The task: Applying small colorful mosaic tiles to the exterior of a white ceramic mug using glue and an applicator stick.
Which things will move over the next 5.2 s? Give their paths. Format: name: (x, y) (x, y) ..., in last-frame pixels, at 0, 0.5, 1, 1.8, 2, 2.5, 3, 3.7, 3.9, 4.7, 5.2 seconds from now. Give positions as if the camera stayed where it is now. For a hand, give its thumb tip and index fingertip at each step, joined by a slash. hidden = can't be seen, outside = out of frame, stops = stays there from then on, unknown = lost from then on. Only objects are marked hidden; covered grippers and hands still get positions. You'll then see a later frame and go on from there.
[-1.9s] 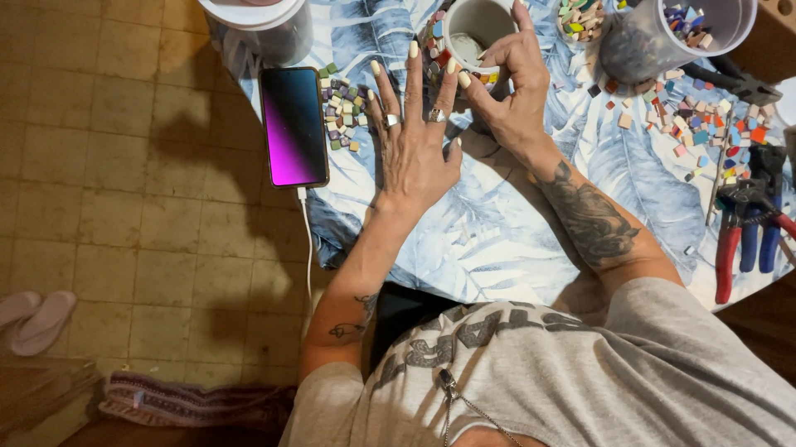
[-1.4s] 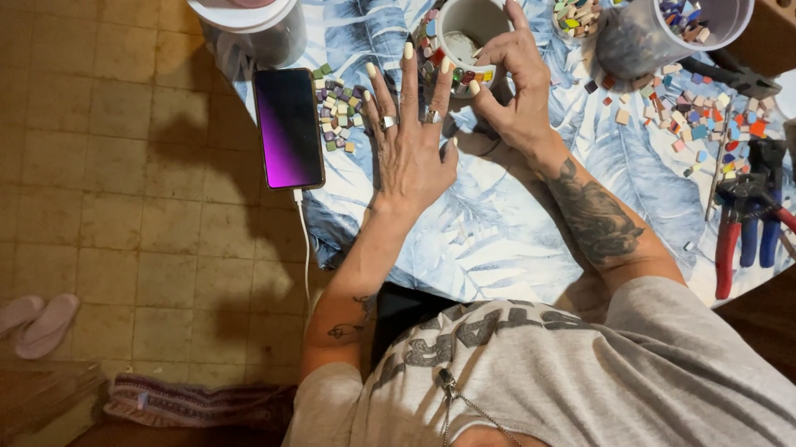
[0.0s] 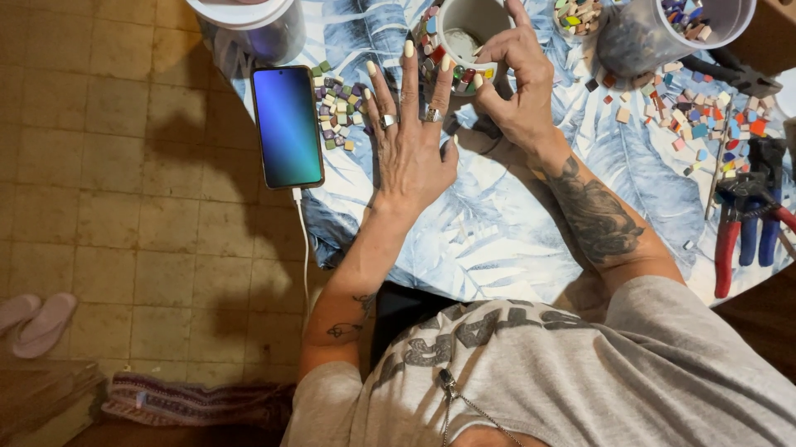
left hand: (447, 141)/(447, 65) (447, 142)/(447, 63) (447, 143)/(447, 67) (448, 143)/(447, 67) (449, 142)/(447, 67) (450, 141)/(447, 70) (450, 136)/(463, 98) (447, 136)/(458, 90) (444, 135)/(461, 88) stops

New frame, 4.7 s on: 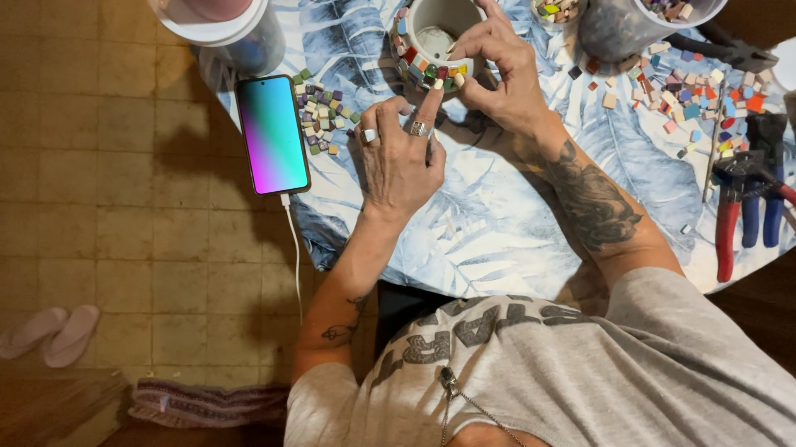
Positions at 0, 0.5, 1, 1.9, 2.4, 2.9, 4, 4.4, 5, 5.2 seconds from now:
thin wooden applicator stick: (714, 142) (714, 142) (714, 142) (714, 142) (714, 142) (714, 142) (714, 142) (714, 142) outside (651, 117)
left hand: (427, 137)/(437, 91) (428, 139)/(438, 89) (431, 140)/(446, 89) (433, 141)/(447, 88) (433, 141)/(445, 88) (433, 139)/(436, 91) (432, 137)/(427, 89) (443, 131)/(444, 96) (463, 116)/(442, 68) (454, 85)/(424, 15)
right hand: (461, 73)/(452, 62) (459, 66)/(453, 63) (463, 67)/(454, 62) (462, 69)/(454, 62) (454, 72)/(453, 63) (461, 75)/(454, 64) (563, 103)/(563, 77) (710, 175)/(739, 181) (695, 171)/(714, 176) (558, 101)/(549, 92)

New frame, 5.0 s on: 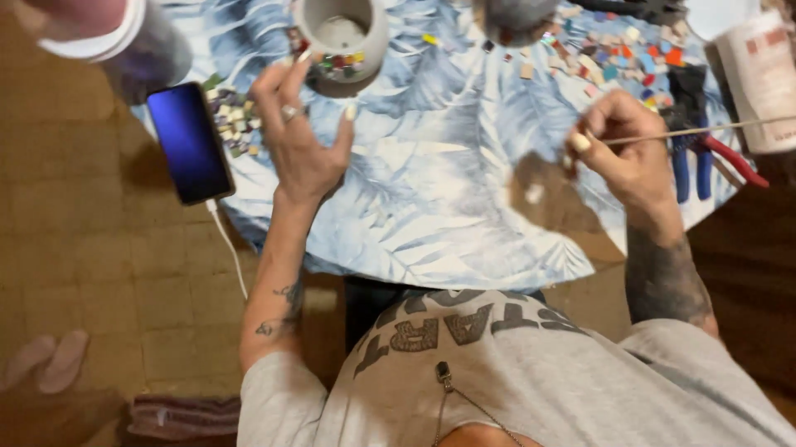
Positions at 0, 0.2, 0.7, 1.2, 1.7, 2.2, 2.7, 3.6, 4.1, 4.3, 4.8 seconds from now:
thin wooden applicator stick: (690, 132) (523, 87) (452, 69) (444, 78) (442, 84) (441, 86) (438, 89) stops
left hand: (348, 108)/(306, 63) (334, 78)/(275, 12) (327, 80)/(243, 26) (330, 77)/(242, 25) (331, 78)/(246, 27) (332, 78)/(250, 30) (332, 77)/(252, 29) (332, 77)/(256, 30) stops
right hand: (573, 135)/(592, 138) (428, 82)/(421, 74) (359, 67)/(367, 65) (349, 66)/(359, 69) (353, 67)/(363, 70) (351, 67)/(361, 70) (352, 76)/(359, 77) stops

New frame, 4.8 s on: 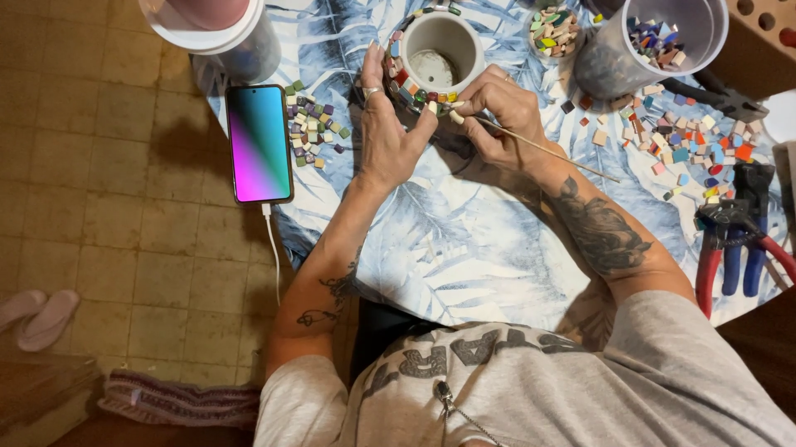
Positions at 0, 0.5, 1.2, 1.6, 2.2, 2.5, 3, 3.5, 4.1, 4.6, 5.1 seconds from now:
thin wooden applicator stick: (534, 144) (533, 145) (556, 134) (555, 135) (551, 136) (550, 136) (552, 140) (534, 159) (544, 144) stops
right hand: (462, 112)/(466, 115) (458, 110)/(466, 114) (465, 111)/(474, 114) (472, 109)/(478, 112) stops

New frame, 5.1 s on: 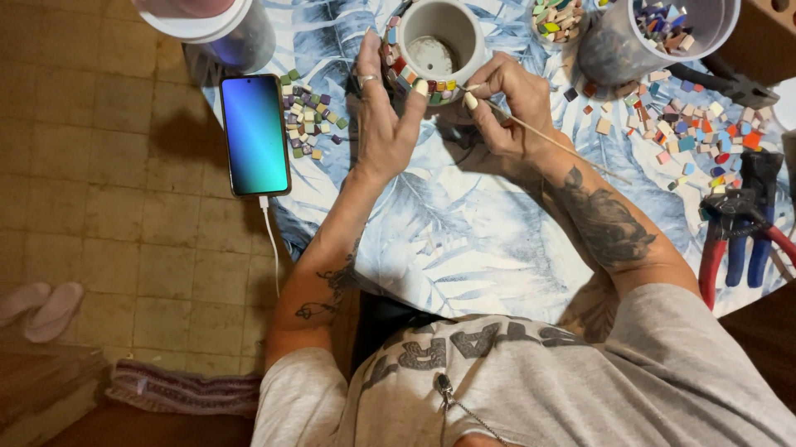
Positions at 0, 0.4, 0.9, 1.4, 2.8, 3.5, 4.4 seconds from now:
white ceramic mug with mosaic tiles: (433, 50) (431, 52) (431, 52) (433, 53) (503, 130) (627, 280) (511, 263)
thin wooden applicator stick: (545, 137) (507, 169) (500, 174) (537, 107) hidden hidden (538, 158)
left hand: (416, 91)/(367, 36) (400, 85)/(361, 38) (402, 85)/(363, 39) (379, 71)/(356, 33) (347, 112)/(351, 72) (578, 359)/(573, 274) (508, 327)/(491, 262)
right hand: (474, 94)/(479, 98) (454, 118)/(464, 118) (454, 112)/(463, 120) (498, 106)/(495, 107) (533, 183)/(545, 130) (657, 345)/(681, 302) (605, 201)/(609, 193)

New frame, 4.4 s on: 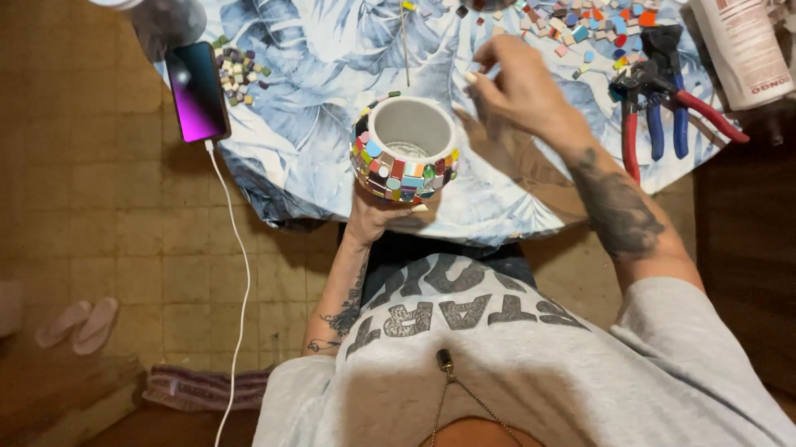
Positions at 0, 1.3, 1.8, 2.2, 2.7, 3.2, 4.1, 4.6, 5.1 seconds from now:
white ceramic mug with mosaic tiles: (405, 149) (382, 136) stops
thin wooden applicator stick: (405, 47) (530, 148) (514, 153) (504, 151) (498, 154) (537, 123) (498, 143) (498, 150) (511, 142)
left hand: (416, 210)/(391, 154) (409, 180)/(393, 151) (411, 181)/(393, 151) stops
right hand: (475, 76)/(479, 69) (454, 148)/(442, 145) (443, 151)/(432, 147) (435, 148)/(425, 144) (434, 150)/(423, 145) (455, 131)/(437, 127) (423, 142)/(414, 135) (423, 141)/(414, 137) (430, 140)/(419, 139)

